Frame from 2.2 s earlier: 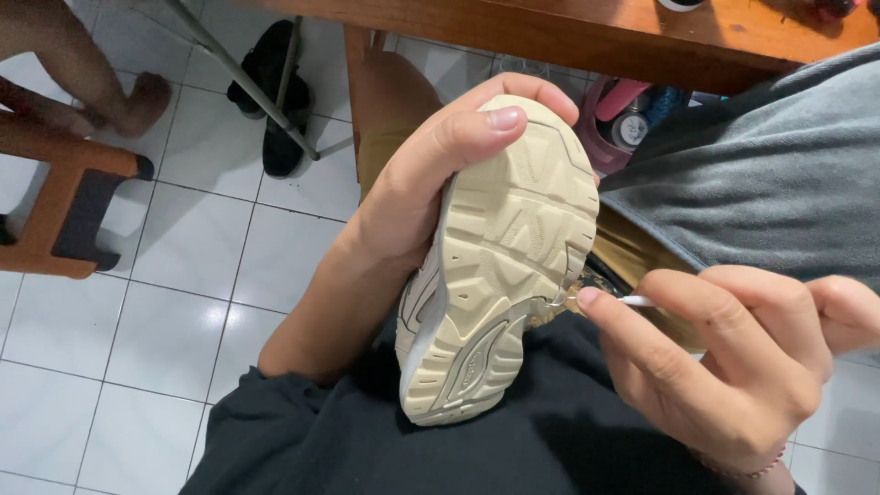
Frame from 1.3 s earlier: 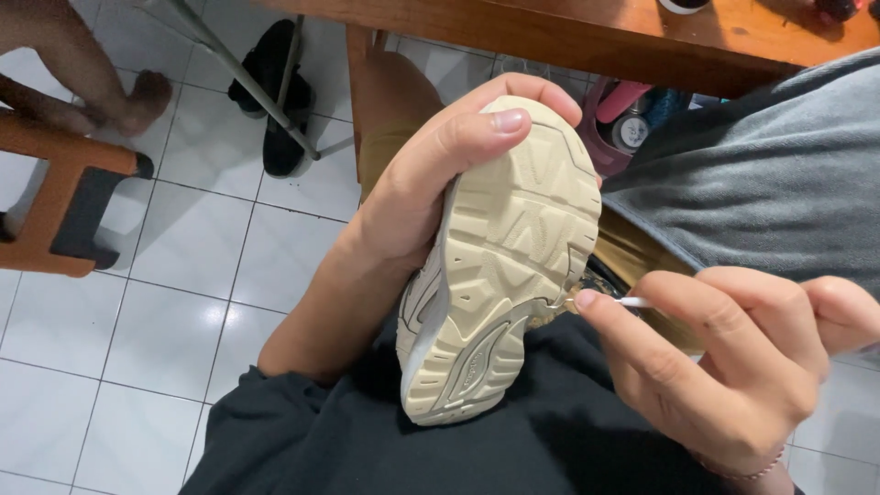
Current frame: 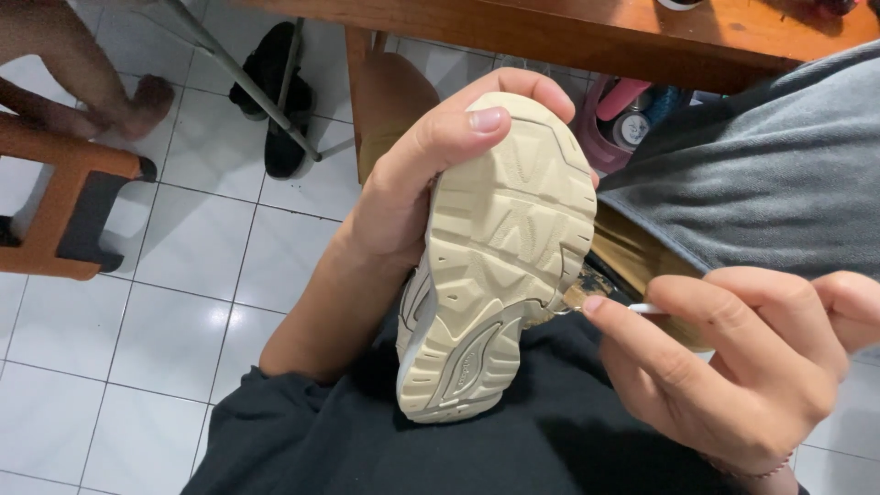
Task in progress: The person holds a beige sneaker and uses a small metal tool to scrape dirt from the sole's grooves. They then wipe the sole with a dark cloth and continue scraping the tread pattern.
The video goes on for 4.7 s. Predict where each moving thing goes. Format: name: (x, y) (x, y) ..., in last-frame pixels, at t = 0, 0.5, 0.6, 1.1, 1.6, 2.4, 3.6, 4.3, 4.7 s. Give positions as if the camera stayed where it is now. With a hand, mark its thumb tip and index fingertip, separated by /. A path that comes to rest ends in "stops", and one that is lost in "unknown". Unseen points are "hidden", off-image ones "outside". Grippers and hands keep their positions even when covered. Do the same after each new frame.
small metal hooked pick: (643, 308) (645, 312) (641, 311) (661, 315) (649, 310) (656, 306) (663, 304) (653, 305) (648, 309)
left hand: (500, 115)/(565, 117) (500, 120)/(569, 120) (500, 120)/(570, 120) (504, 125)/(571, 123) (510, 123)/(571, 124) (513, 129)/(571, 122) (513, 128)/(570, 125) (508, 125)/(566, 124) (506, 123)/(567, 120)
right hand: (606, 302)/(593, 312) (610, 306)/(593, 316) (606, 301)/(591, 315) (640, 303)/(611, 312) (617, 302)/(597, 309) (623, 294)/(604, 301) (639, 287)/(604, 302) (615, 300)/(596, 307) (607, 302)/(590, 305)

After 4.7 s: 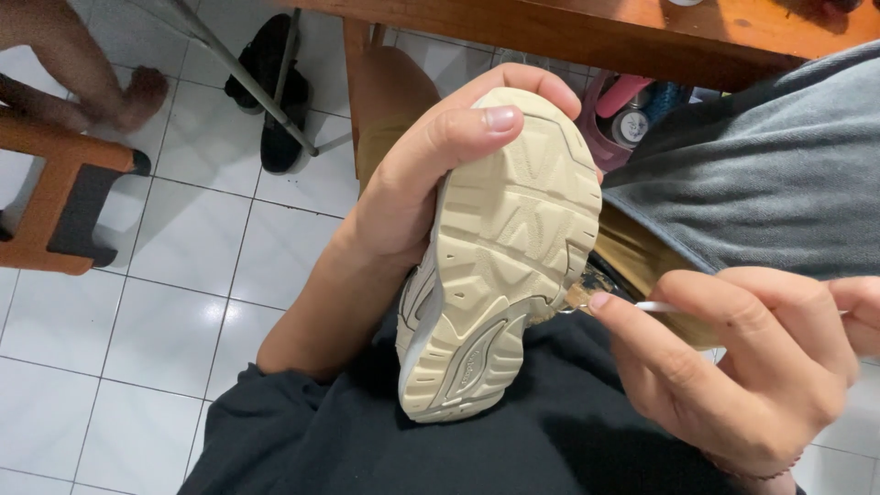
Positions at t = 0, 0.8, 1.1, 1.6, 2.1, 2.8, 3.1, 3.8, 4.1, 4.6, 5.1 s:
small metal hooked pick: (652, 307) (645, 305) (651, 311) (651, 306) (656, 311) (652, 308) (654, 309) (664, 300) (667, 297) (653, 302) (677, 305)
right hand: (610, 300)/(593, 302) (615, 302)/(590, 302) (628, 301)/(592, 306) (629, 301)/(594, 305) (648, 299)/(598, 307) (638, 296)/(595, 305) (632, 302)/(600, 308) (638, 289)/(605, 295) (638, 286)/(608, 292) (627, 295)/(596, 300) (654, 289)/(617, 295)

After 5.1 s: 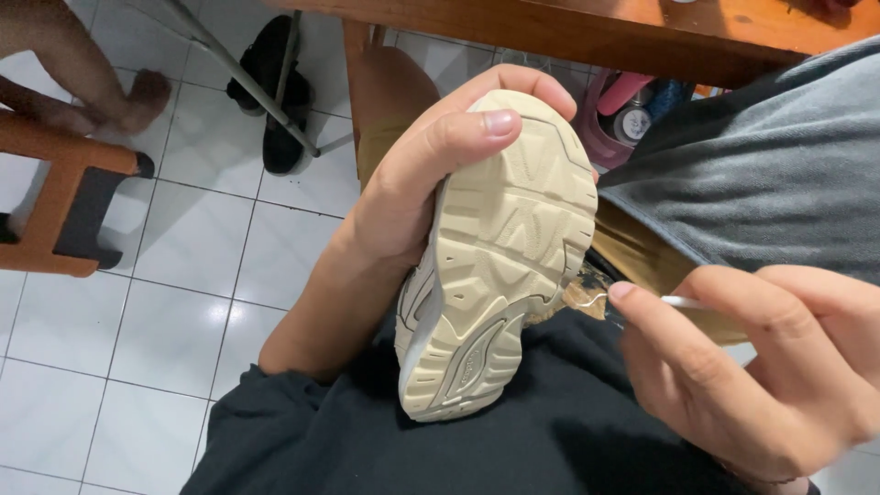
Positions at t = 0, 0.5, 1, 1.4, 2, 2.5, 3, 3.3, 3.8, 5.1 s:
small metal hooked pick: (678, 301) (693, 303) (661, 305) (656, 303) (681, 307) (654, 300) (672, 307) (655, 304) (677, 306) (687, 294)
right hand: (655, 285)/(617, 292) (691, 279)/(628, 289) (692, 315)/(590, 299) (680, 320)/(591, 297) (701, 311)/(617, 295) (667, 315)/(595, 296) (688, 305)/(606, 295) (669, 315)/(589, 300) (694, 315)/(615, 292) (702, 278)/(616, 280)

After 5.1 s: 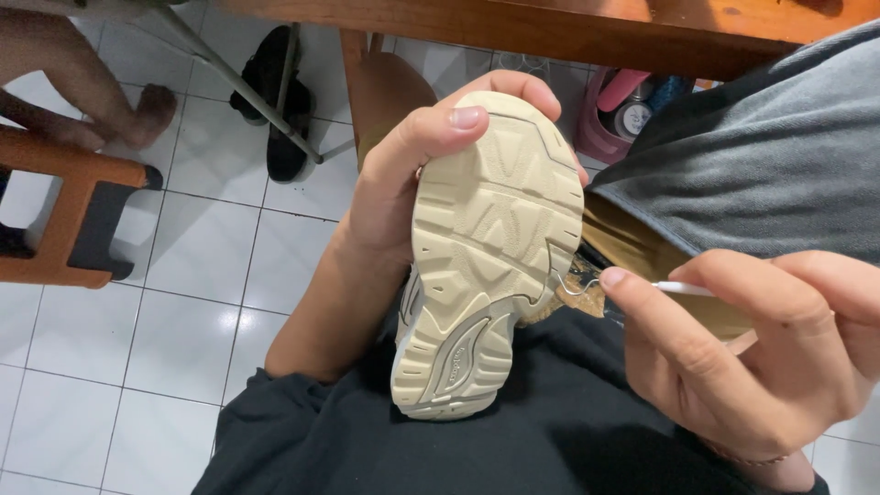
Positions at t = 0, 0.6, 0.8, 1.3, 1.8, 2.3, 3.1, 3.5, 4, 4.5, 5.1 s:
small metal hooked pick: (677, 287) (679, 249) (663, 240) (748, 165) (755, 152) (753, 163) (741, 152) (749, 200) (709, 257) (720, 261) (644, 299)
left hand: (480, 118)/(554, 116) (488, 115)/(555, 115) (487, 117)/(555, 116) (468, 125)/(595, 77) (473, 126)/(590, 102) (472, 128)/(594, 98) (473, 122)/(589, 100) (476, 120)/(587, 101) (480, 117)/(532, 89) (521, 136)/(528, 92) (470, 53)/(592, 110)
right hand: (690, 271)/(606, 275) (665, 225)/(615, 236) (664, 220)/(596, 227) (740, 141)/(678, 142) (747, 133)/(689, 128) (746, 133)/(679, 141) (721, 129)/(672, 134) (719, 178)/(685, 181) (686, 241)/(651, 249) (686, 245)/(658, 254) (629, 293)/(586, 311)

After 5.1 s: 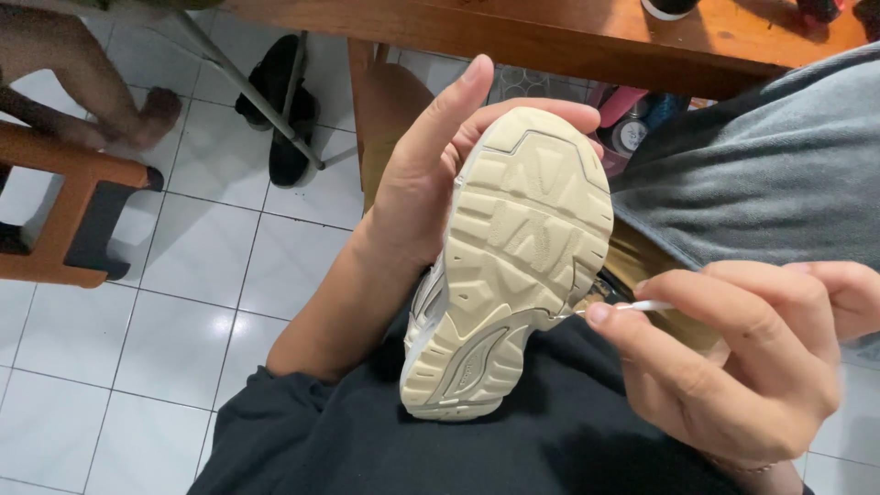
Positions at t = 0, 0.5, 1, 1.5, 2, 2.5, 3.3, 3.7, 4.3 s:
small metal hooked pick: (646, 305) (608, 300) (623, 303) (618, 299) (620, 300) (621, 298) (602, 299) (629, 293) (610, 300)
left hand: (486, 68)/(599, 125) (502, 78)/(596, 126) (505, 81)/(594, 126) (509, 85)/(592, 127) stops
right hand: (633, 299)/(590, 316) (605, 287)/(550, 311) (622, 292)/(564, 310) (629, 292)/(558, 306) (625, 289)/(558, 307) (624, 291)/(559, 306) (602, 286)/(546, 307) (621, 285)/(569, 301) (603, 296)/(558, 312)

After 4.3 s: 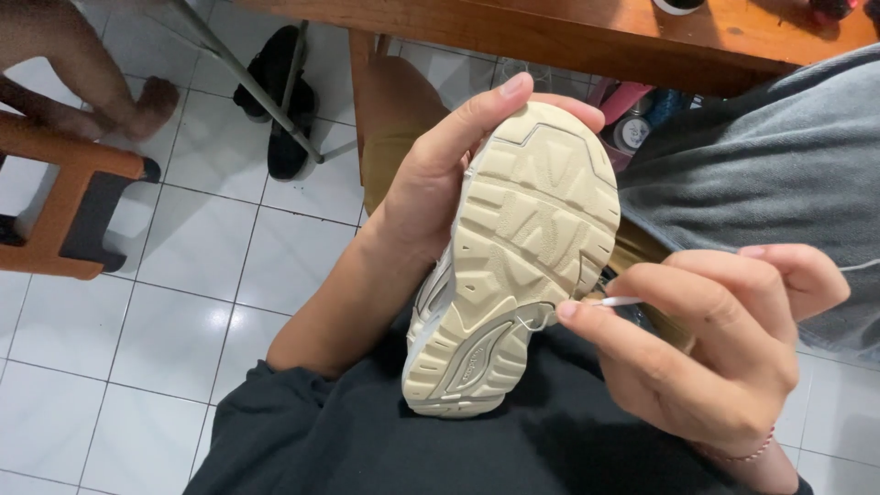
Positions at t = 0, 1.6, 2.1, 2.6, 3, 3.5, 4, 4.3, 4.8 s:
small metal hooked pick: (619, 301) (739, 194) (734, 191) (753, 209) (679, 293) (659, 299) (646, 293) stops
left hand: (526, 82)/(604, 125) (511, 83)/(595, 131) (509, 85)/(593, 133) (512, 85)/(597, 130) (541, 136)/(581, 98) (554, 149)/(565, 99) (542, 113)/(556, 107) (555, 142)/(578, 109) (552, 134)/(574, 112)
right hand: (612, 298)/(565, 313) (738, 171)/(674, 176) (727, 171)/(670, 177) (725, 185)/(697, 199) (651, 285)/(628, 303) (639, 284)/(598, 307) (629, 276)/(585, 297) (639, 283)/(590, 301) (641, 278)/(588, 299)

